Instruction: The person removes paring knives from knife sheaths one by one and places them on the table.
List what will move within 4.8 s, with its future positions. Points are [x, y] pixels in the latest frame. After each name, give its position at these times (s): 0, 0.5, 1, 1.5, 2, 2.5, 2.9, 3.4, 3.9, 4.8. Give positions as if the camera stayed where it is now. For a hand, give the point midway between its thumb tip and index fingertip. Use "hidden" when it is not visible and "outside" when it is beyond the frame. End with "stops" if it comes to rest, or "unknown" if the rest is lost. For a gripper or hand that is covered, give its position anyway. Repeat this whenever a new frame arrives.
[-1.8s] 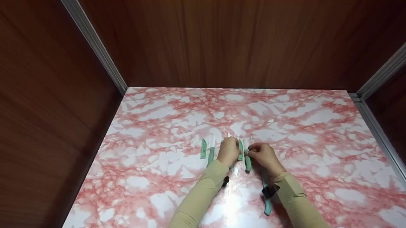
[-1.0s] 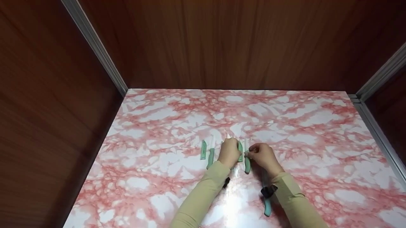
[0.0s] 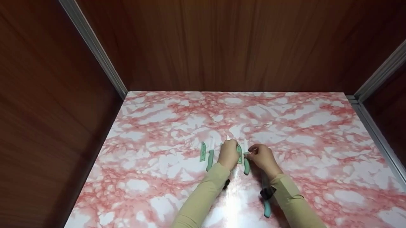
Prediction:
left hand: [240, 148] [240, 147] [243, 149] [249, 147] [249, 148] [251, 153] [251, 155] [255, 161] [260, 165] [267, 172]
right hand: [250, 151] [251, 150] [255, 148] [252, 149] [252, 164] [252, 172] [254, 178] [258, 188] [260, 198] [262, 207]

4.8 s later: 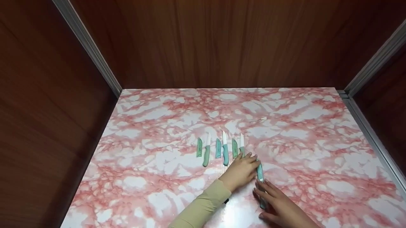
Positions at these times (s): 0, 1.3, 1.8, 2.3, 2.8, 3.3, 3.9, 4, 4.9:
teal-handled paring knife: [262, 192] [262, 192] [262, 187] [263, 187] [263, 187] [263, 186] [265, 184] stops
left hand: [262, 165] [261, 172] [261, 172] [261, 171] [262, 172] [266, 175] [267, 168] [268, 167] [264, 167]
right hand: [258, 199] [260, 198] [259, 199] [260, 198] [261, 196] [262, 195] [263, 193] stops

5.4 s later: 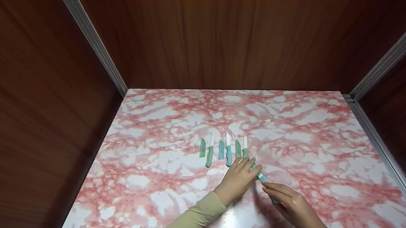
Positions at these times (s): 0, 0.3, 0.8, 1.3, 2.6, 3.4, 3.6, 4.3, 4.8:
teal knife sheath: [258, 171] [257, 171] [255, 171] [255, 174] [253, 177] [252, 176] stops
left hand: [262, 170] [261, 170] [258, 169] [257, 173] [259, 177] stops
right hand: [270, 191] [270, 189] [272, 188] [276, 184] [275, 180] [269, 175] [269, 175] [268, 176] [264, 175]

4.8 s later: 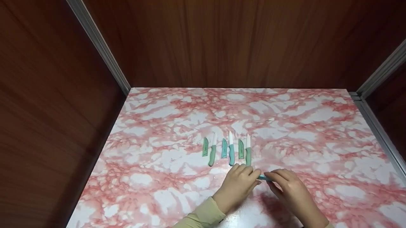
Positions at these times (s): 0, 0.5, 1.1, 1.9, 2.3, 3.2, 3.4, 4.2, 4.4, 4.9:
left hand: [263, 177] [261, 174] [261, 174] [259, 174] stops

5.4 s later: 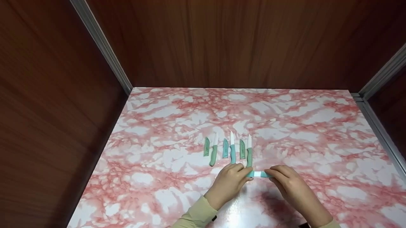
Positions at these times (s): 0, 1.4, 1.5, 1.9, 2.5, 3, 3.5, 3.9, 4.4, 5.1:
teal-handled paring knife: [265, 174] [267, 173] [267, 173] [269, 173] [271, 174] [271, 174] [275, 174] [277, 174] stops
teal knife sheath: [246, 174] [245, 172] [245, 172] [244, 172] [243, 172] [243, 173] [240, 172] [239, 169] [240, 166] [241, 172]
left hand: [256, 172] [254, 171] [254, 171] [253, 171] [252, 172] [252, 173] [249, 172] [246, 169] [245, 164] [248, 172]
right hand: [270, 173] [271, 171] [271, 171] [272, 171] [275, 172] [276, 173] [281, 173] [283, 173] stops

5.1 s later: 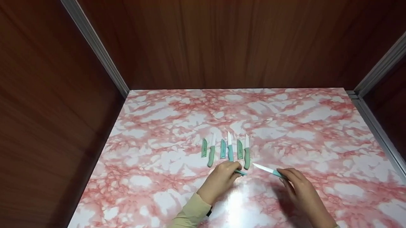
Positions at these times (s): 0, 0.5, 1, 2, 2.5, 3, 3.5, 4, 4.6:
teal-handled paring knife: [277, 173] [280, 171] [283, 167] [280, 162] [275, 157] [270, 156] [267, 157] stops
teal knife sheath: [239, 172] [241, 167] [247, 162] [254, 156] [256, 153] stops
left hand: [245, 172] [250, 166] [256, 163] [259, 152] [260, 146] [262, 145] [261, 149] stops
right hand: [282, 172] [282, 170] [285, 165] [283, 159] [278, 155] [274, 153] [270, 154] stops

